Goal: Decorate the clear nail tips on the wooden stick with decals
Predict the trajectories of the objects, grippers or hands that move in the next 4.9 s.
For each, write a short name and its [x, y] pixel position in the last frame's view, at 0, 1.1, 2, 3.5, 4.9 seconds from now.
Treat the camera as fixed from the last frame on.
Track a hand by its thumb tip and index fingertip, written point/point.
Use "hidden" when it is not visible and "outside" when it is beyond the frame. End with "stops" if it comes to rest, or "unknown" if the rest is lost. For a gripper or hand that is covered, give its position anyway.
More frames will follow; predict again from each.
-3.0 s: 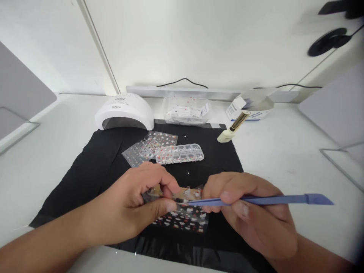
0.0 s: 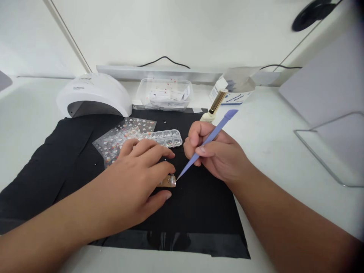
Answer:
blue-purple tweezers: [206, 143] [202, 142] [203, 139] [201, 146] [199, 147]
wooden stick with clear nail tips: [159, 181] [169, 181] [170, 182] [167, 190] [167, 190]
left hand: [167, 186]/[172, 180] [171, 179]/[173, 179] [165, 181]/[169, 177] [166, 190]/[165, 191] [167, 189]/[166, 190]
right hand: [195, 150]/[196, 145] [189, 152]/[189, 144] [190, 146]/[191, 132] [185, 159]/[186, 152] [185, 160]/[185, 153]

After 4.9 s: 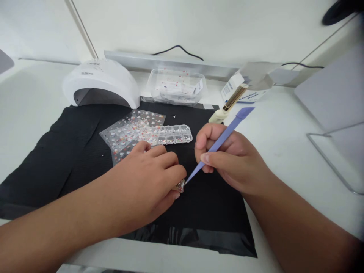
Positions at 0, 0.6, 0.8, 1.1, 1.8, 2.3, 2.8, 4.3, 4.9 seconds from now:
blue-purple tweezers: [218, 144] [219, 142] [219, 142] [218, 143] [232, 131] [236, 127] [238, 126] [241, 126] [242, 123]
wooden stick with clear nail tips: [178, 187] hidden hidden hidden hidden hidden [181, 189] hidden [154, 182]
left hand: [177, 185]/[176, 185] [174, 187]/[180, 195] [176, 186]/[183, 195] [174, 183]/[183, 193] [175, 182]/[185, 194] [177, 179]/[185, 190] [177, 177]/[186, 191] [174, 186]/[185, 195] [160, 159]/[176, 162]
right hand: [200, 156]/[202, 149] [200, 156]/[201, 149] [200, 156]/[201, 149] [200, 155]/[201, 148] [217, 135]/[223, 128] [223, 129]/[230, 123] [226, 128]/[234, 122] [227, 128]/[234, 121] [229, 125]/[236, 120]

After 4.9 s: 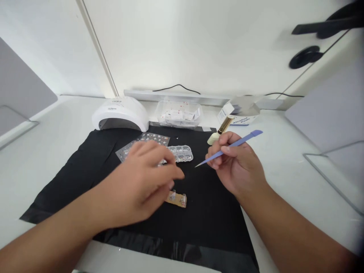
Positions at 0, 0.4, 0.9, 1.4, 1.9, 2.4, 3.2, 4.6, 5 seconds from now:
blue-purple tweezers: [229, 148] [221, 150] [212, 154] [212, 153] [215, 152] [215, 152] [216, 153] [278, 197] [270, 190]
red and white decal sheet: [141, 163] [141, 163] [141, 163] [141, 163] [141, 158] [145, 147] [182, 160] stops
multicolored cartoon decal sheet: [126, 152] hidden hidden hidden hidden hidden [138, 147] [179, 178] [180, 185]
left hand: [166, 175]/[178, 177] [135, 143]/[135, 130] [145, 169]/[144, 136] [143, 162]/[144, 136] [134, 143]/[143, 132] [140, 138]/[143, 128] [143, 157]/[141, 134] [172, 183]/[174, 163] [174, 181]/[179, 166]
right hand: [219, 148]/[224, 145] [210, 150]/[216, 153] [202, 154]/[206, 158] [201, 152]/[206, 156] [204, 151]/[209, 156] [205, 151]/[210, 155] [205, 152]/[210, 156] [260, 192]/[263, 197] [251, 184]/[252, 188]

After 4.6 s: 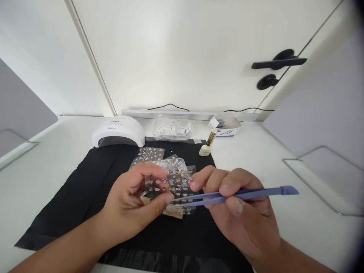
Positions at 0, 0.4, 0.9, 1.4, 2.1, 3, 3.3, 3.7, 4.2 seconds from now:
blue-purple tweezers: [236, 196] [234, 192] [242, 196] [246, 199] [244, 199] [242, 201] stops
multicolored cartoon decal sheet: [172, 189] [173, 194] [177, 198] [180, 200] [180, 203] [181, 204] stops
left hand: [168, 194]/[167, 176] [169, 192]/[171, 179] [170, 192]/[171, 187] [171, 193]/[178, 189] [172, 197]/[175, 199] [173, 198]/[177, 200] stops
right hand: [227, 195]/[226, 197] [223, 189]/[222, 192] [226, 193]/[226, 194] [225, 196]/[223, 196] [225, 197]/[222, 199] [228, 203]/[217, 198] [230, 204]/[219, 200] stops

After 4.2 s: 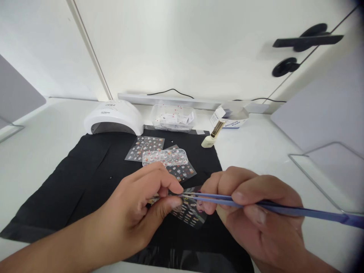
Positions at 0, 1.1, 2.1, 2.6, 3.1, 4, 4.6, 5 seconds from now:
blue-purple tweezers: [272, 207] [272, 208] [269, 211] [267, 213] [260, 210] [257, 210] [254, 209] [251, 208]
left hand: [175, 195]/[181, 196] [174, 199]/[179, 200] [174, 199]/[182, 203] [175, 199]/[181, 205] [174, 201]/[179, 209] [175, 203]/[178, 211] [174, 207]/[179, 213] [175, 208]/[181, 212]
right hand: [248, 208]/[242, 207] [251, 210]/[249, 213] [251, 215]/[242, 212] [256, 219]/[243, 214] [253, 217]/[239, 212] [263, 209]/[235, 205] [255, 214]/[238, 210] [268, 213]/[237, 214]

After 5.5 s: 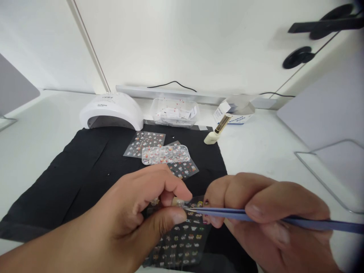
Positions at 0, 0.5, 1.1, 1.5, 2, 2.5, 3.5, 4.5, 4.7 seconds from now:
blue-purple tweezers: [276, 219] [277, 210] [278, 204] [279, 204] [282, 205] [289, 211] [298, 195] [253, 186] [257, 194]
multicolored cartoon decal sheet: [179, 234] [176, 237] [176, 238] [174, 240] [175, 240] [178, 240] [177, 224] [142, 157] [140, 157]
left hand: [178, 206]/[187, 206] [180, 208]/[189, 194] [181, 209]/[185, 206] [182, 210]/[186, 208] [180, 207]/[178, 206] [178, 210]/[183, 219] [177, 201]/[170, 211] [137, 134]/[133, 139] [135, 137]/[132, 139]
right hand: [273, 212]/[250, 223] [263, 207]/[260, 216] [262, 200]/[261, 211] [260, 201]/[258, 207] [261, 197]/[256, 207] [261, 203]/[256, 214] [300, 175]/[263, 174] [265, 182]/[219, 168] [286, 191]/[220, 162]

